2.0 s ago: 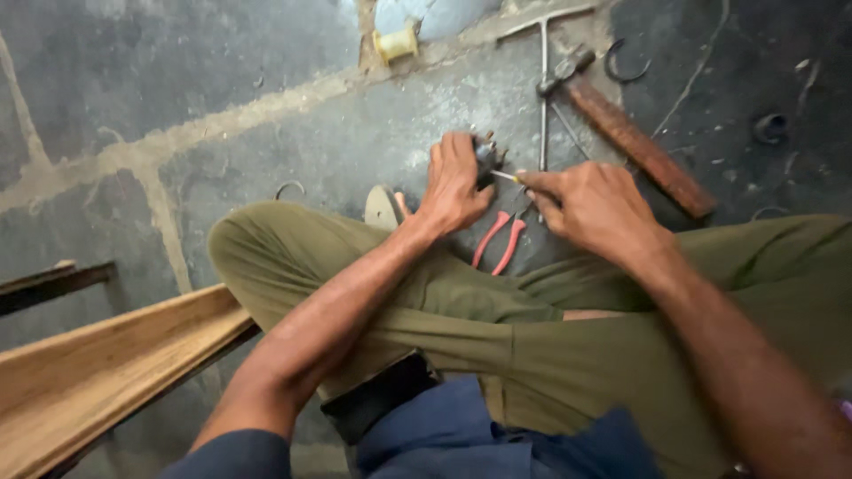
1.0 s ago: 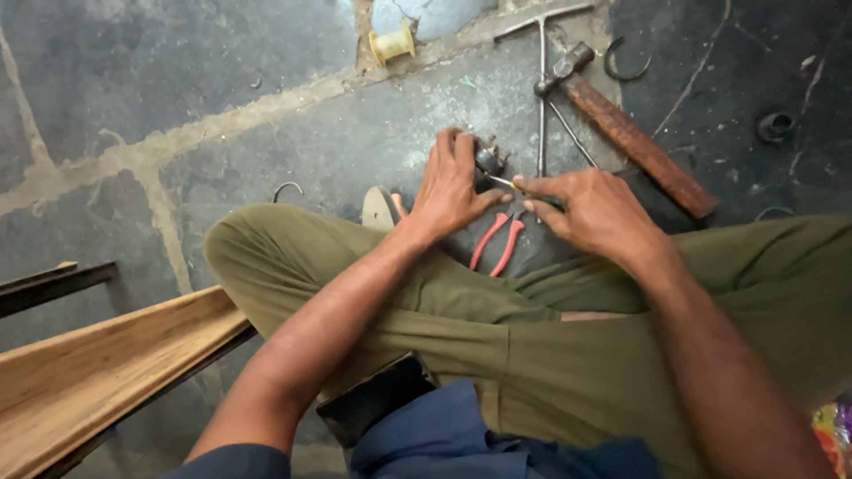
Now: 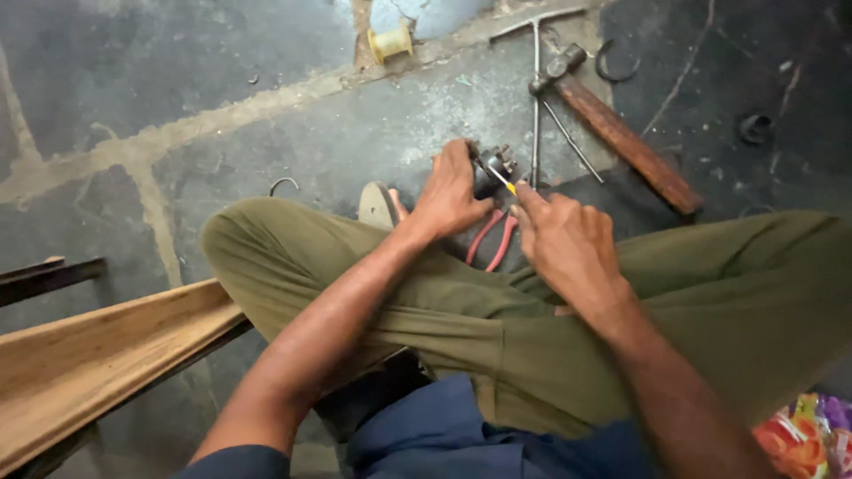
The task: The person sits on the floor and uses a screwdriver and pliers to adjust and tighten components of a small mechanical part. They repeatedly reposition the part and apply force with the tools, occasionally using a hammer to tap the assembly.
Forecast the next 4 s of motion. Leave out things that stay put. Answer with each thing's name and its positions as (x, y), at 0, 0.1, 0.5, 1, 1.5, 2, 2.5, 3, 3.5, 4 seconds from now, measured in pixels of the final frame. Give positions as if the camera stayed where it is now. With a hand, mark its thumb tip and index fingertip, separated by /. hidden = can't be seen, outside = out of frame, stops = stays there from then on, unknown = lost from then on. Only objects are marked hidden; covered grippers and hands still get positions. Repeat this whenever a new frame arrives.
green and yellow screwdriver: (514, 192) (514, 198) (514, 186) (513, 173) (591, 146) (502, 190) (492, 178) (501, 166) (517, 174) (523, 176)
black cylindrical motor part: (490, 169) (490, 169) (496, 169) (497, 173) (484, 154) (475, 150) stops
left hand: (493, 200)/(470, 148) (501, 199)/(473, 144) (500, 188)/(483, 158) (508, 206)/(490, 149) (504, 186)/(482, 130) (478, 176)/(462, 126) (483, 176)/(463, 128) (489, 175)/(465, 131) stops
right hand: (515, 214)/(519, 192) (517, 214)/(522, 197) (504, 206)/(509, 205) (527, 181)/(533, 173) (584, 167)/(593, 137) (508, 220)/(505, 187) (498, 203)/(497, 176) (508, 189)/(504, 168) (520, 191)/(517, 170) (524, 190)/(523, 168)

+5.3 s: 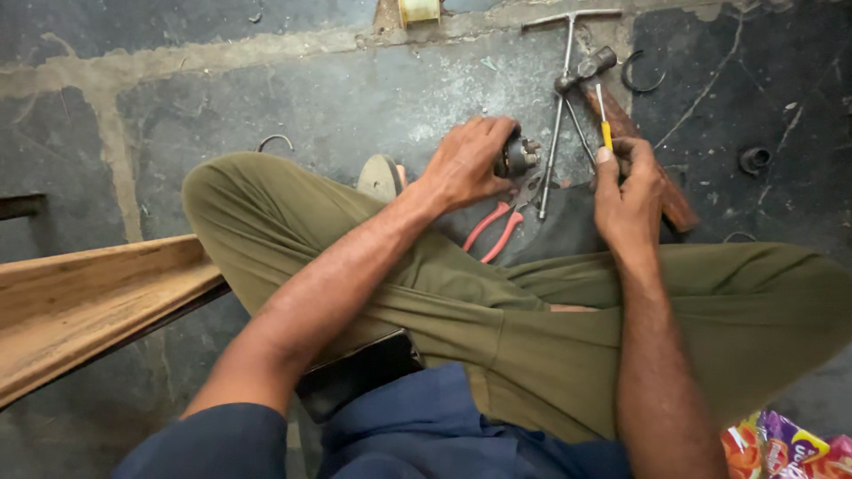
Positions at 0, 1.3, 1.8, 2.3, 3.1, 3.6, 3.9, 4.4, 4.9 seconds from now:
green and yellow screwdriver: (608, 141) (590, 152) (593, 147) (589, 135) (590, 139) (589, 147) (584, 157) (614, 151) (622, 151)
black cylindrical motor part: (513, 156) (507, 166) (503, 159) (496, 151) (497, 156) (509, 157) (512, 158) (511, 163) (499, 163)
left hand: (510, 188)/(515, 130) (509, 196)/(518, 143) (516, 184)/(516, 134) (508, 187)/(507, 126) (500, 192)/(502, 127) (506, 187)/(504, 128) (511, 187)/(505, 124) (509, 189)/(512, 123) (485, 137)/(494, 111)
right hand: (605, 150)/(612, 146) (590, 166)/(601, 143) (594, 160)/(609, 140) (594, 148)/(612, 124) (594, 151)/(616, 125) (596, 163)/(617, 135) (588, 174)/(609, 146) (622, 158)/(670, 123) (640, 164)/(706, 125)

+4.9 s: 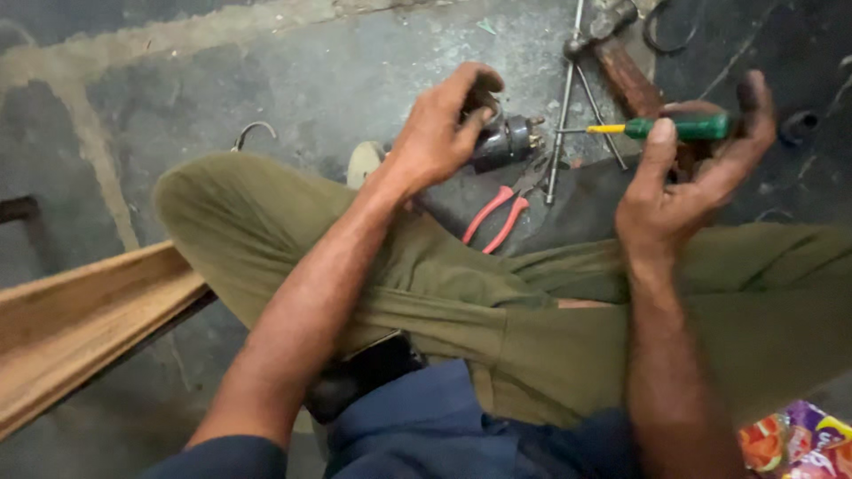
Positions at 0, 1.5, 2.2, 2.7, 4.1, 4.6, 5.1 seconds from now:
green and yellow screwdriver: (642, 128) (575, 144) (469, 46) (467, 42) (419, 33) stops
thin metal rod punch: (599, 116) (599, 116) (599, 116) (599, 105) (492, 81) (503, 88) (511, 94)
left hand: (485, 115)/(494, 84) (525, 135)/(536, 110) (461, 76)/(449, 69) (490, 89)/(482, 68) (504, 101)/(508, 94) (509, 105)/(509, 100) (507, 110)/(508, 108)
right hand: (662, 142)/(745, 95) (564, 140)/(628, 106) (553, 159)/(571, 136) (608, 147)/(624, 132) (478, 202)/(559, 130) (574, 142)/(630, 105) (592, 132)/(653, 87)

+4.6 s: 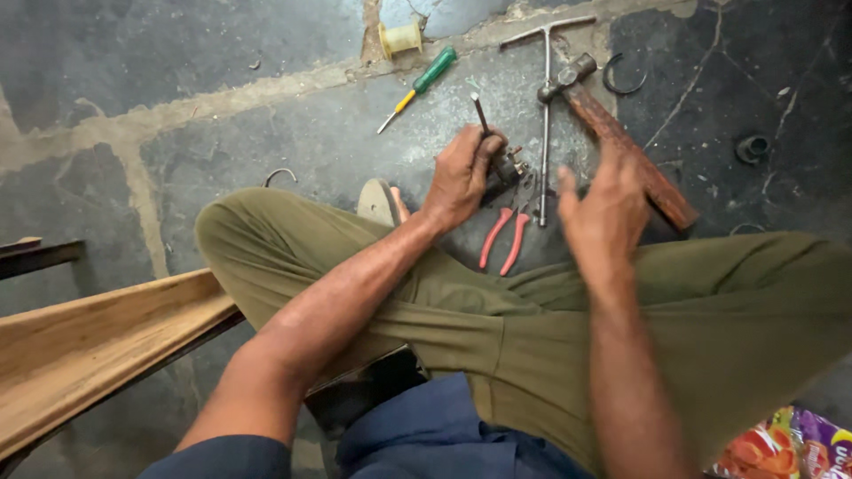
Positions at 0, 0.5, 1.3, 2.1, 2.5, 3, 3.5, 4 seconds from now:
wooden-handled hammer: (618, 144) (618, 144) (614, 138) (651, 127) (662, 170) (606, 225) (612, 201) (604, 111)
thin metal rod punch: (485, 126) (489, 133) (480, 135) (479, 144) (488, 144) (500, 144) (504, 153) (481, 144)
left hand: (495, 143)/(496, 140) (495, 148)/(495, 146) (490, 153)/(494, 143) (487, 161)/(490, 149) (494, 160)/(494, 150) (495, 161)/(499, 146) (501, 168)/(499, 155) (499, 169)/(491, 149)
right hand: (556, 172)/(601, 139) (573, 165)/(621, 124) (577, 163)/(623, 121) (634, 148)/(644, 137) (643, 206)/(667, 184) (599, 238)/(636, 178) (620, 220)/(659, 176) (587, 122)/(604, 67)

